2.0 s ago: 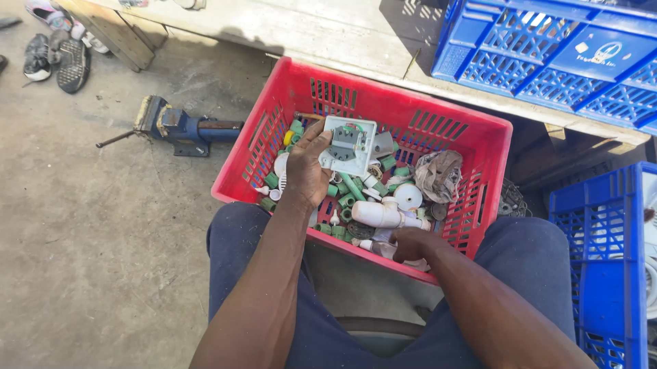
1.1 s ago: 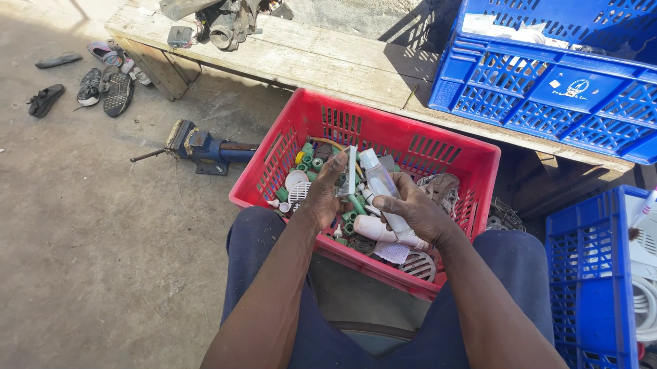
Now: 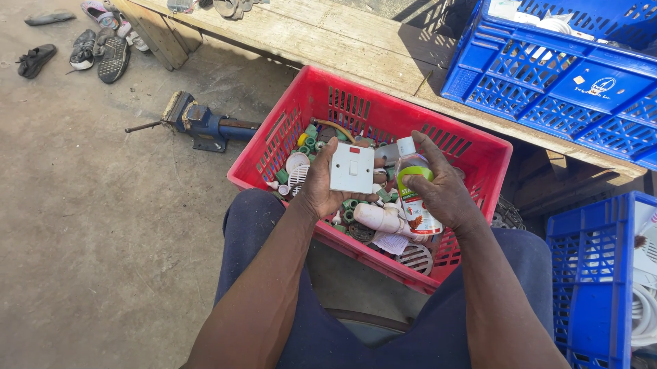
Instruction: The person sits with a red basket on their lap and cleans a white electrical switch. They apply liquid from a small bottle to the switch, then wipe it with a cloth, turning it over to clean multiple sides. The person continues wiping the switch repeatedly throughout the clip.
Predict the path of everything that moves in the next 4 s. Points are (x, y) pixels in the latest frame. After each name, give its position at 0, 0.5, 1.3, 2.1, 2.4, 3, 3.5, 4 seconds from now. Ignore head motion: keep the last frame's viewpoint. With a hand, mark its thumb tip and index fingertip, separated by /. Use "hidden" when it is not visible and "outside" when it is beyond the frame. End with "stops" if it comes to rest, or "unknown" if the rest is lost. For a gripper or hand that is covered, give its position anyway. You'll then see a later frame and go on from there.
white electrical switch: (352, 168) (354, 173) (353, 169) (356, 173) (357, 173) (357, 172) (357, 171) (355, 188)
small clear bottle with white cap: (417, 191) (402, 209) (388, 180) (418, 192) (416, 199) (410, 198) (407, 201) (405, 222)
left hand: (335, 139)/(369, 141) (337, 142)/(367, 149) (334, 140)/(366, 142) (341, 142)/(371, 149) (343, 142)/(371, 147) (342, 142)/(371, 148) (342, 142)/(372, 147) (342, 149)/(376, 175)
right hand: (407, 180)/(414, 135) (378, 191)/(378, 152) (374, 186)/(398, 133) (403, 165)/(410, 153) (402, 175)/(406, 167) (385, 182)/(408, 144) (377, 192)/(407, 147) (377, 211)/(387, 187)

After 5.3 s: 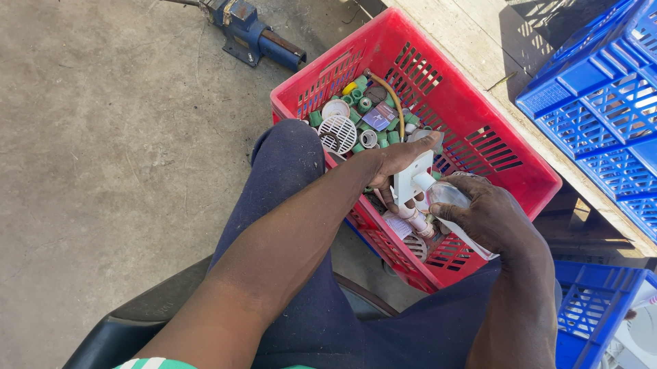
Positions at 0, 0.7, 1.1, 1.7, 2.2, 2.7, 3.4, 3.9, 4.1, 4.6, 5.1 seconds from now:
white electrical switch: (413, 176) (414, 175) (417, 175) (418, 175) (419, 174) (420, 172) (424, 168) (424, 169) (424, 171) (425, 176) (425, 178)
small clear bottle with white cap: (458, 213) (453, 213) (457, 213) (457, 214) (453, 214) (452, 213) (447, 215) (443, 216) (444, 217) (439, 215) (438, 215)
left hand: (436, 133)/(435, 135) (433, 126)/(439, 182) (430, 124)/(443, 184) (431, 123)/(445, 183) (430, 121)/(446, 181) (426, 119)/(449, 178) (424, 125)/(447, 161) (425, 125)/(446, 163) (426, 127)/(445, 169) (430, 132)/(448, 181) (430, 134)/(448, 187)
right hand: (434, 210)/(442, 182) (439, 203)/(446, 181) (448, 199)/(449, 186) stops

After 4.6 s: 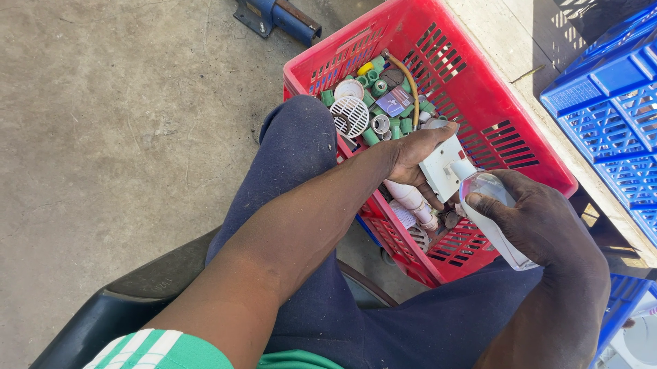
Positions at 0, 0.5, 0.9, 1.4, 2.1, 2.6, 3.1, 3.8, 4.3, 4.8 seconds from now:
white electrical switch: (447, 168) (447, 170) (446, 168) (454, 156) (455, 135) (454, 134) (461, 131) (463, 122) (454, 110) (450, 120)
small clear bottle with white cap: (499, 216) (499, 216) (503, 211) (510, 193) (553, 205) (532, 209) (509, 266) stops
dirty beige cloth: hidden hidden hidden hidden (558, 194) (558, 194) (558, 194) (572, 178) (544, 220) (562, 225)
left hand: (457, 122)/(470, 176) (458, 124)/(469, 181) (458, 123)/(469, 180) (457, 100)/(481, 162) (457, 79)/(484, 127) (456, 79)/(484, 125) (459, 74)/(491, 122) (461, 60)/(496, 112) (444, 48)/(491, 97) (442, 53)/(485, 102)
right hand: (471, 195)/(475, 189) (473, 195)/(475, 184) (479, 190)/(484, 176) (491, 184)/(513, 161) (540, 174)/(576, 171) (526, 177)/(545, 171) (439, 251)/(441, 253) (514, 181)/(507, 190) (492, 193)/(488, 196) (508, 187)/(504, 184)

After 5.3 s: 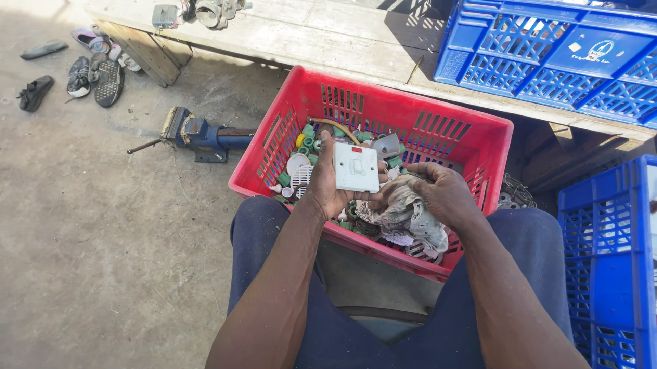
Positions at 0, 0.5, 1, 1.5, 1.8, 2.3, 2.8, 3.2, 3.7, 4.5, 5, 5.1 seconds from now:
dirty beige cloth: (407, 211) (425, 210) (422, 209) (426, 204) (429, 202) (416, 201) (407, 196) (410, 202) (420, 193) (400, 216) (394, 219) (395, 218)
right hand: (411, 188)/(407, 171) (416, 186)/(408, 177) (417, 195)/(406, 182) (425, 181)/(413, 175) (421, 171)/(409, 164) (395, 178)/(400, 162) (419, 184)/(406, 166) (424, 187)/(418, 171) (445, 173)/(435, 155) (385, 180)/(374, 164) (376, 177)/(372, 176) (371, 178)/(369, 176)

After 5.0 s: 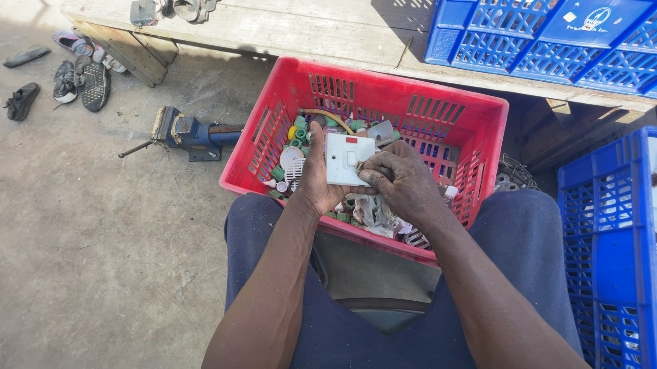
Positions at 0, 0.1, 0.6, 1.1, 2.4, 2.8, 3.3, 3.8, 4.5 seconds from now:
dirty beige cloth: (376, 211) (376, 211) (378, 217) (378, 215) (374, 209) (353, 218) (352, 224) (361, 211) (350, 217)
left hand: (307, 126)/(366, 131) (308, 125)/(367, 131) (321, 133)/(367, 137) (329, 135)/(375, 142) (323, 139)/(365, 139) (306, 138)/(354, 128) (307, 126)/(360, 131) (323, 138)/(363, 136) (324, 132)/(360, 124)
right hand: (366, 165)/(363, 165) (361, 167)/(360, 165) (365, 173)/(364, 171) (373, 164)/(368, 161) (378, 155)/(376, 149) (351, 174)/(346, 170) (339, 180)/(339, 174) (342, 151)/(341, 146) (340, 164)/(340, 160)

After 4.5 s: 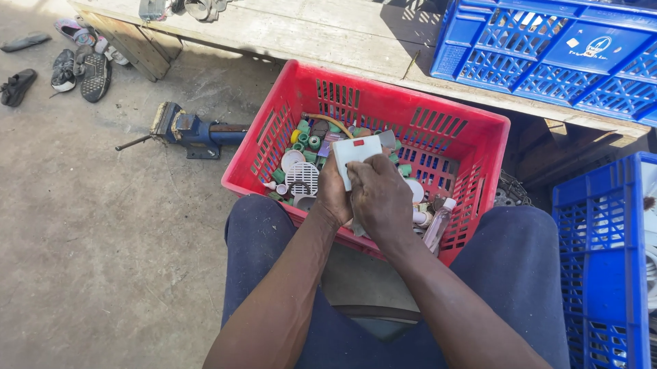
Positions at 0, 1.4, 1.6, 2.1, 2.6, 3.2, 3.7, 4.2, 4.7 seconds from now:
dirty beige cloth: (357, 224) (370, 212) (371, 211) (372, 212) (383, 210) (387, 217) (388, 226) (390, 235) (386, 233)
right hand: (350, 171)/(350, 167) (366, 157)/(367, 153) (368, 170)/(371, 167) (368, 167)/(372, 170) (376, 165)/(376, 166) (380, 183)/(381, 172) (383, 185)/(370, 152) (381, 197)/(366, 156) (377, 194)/(364, 160)

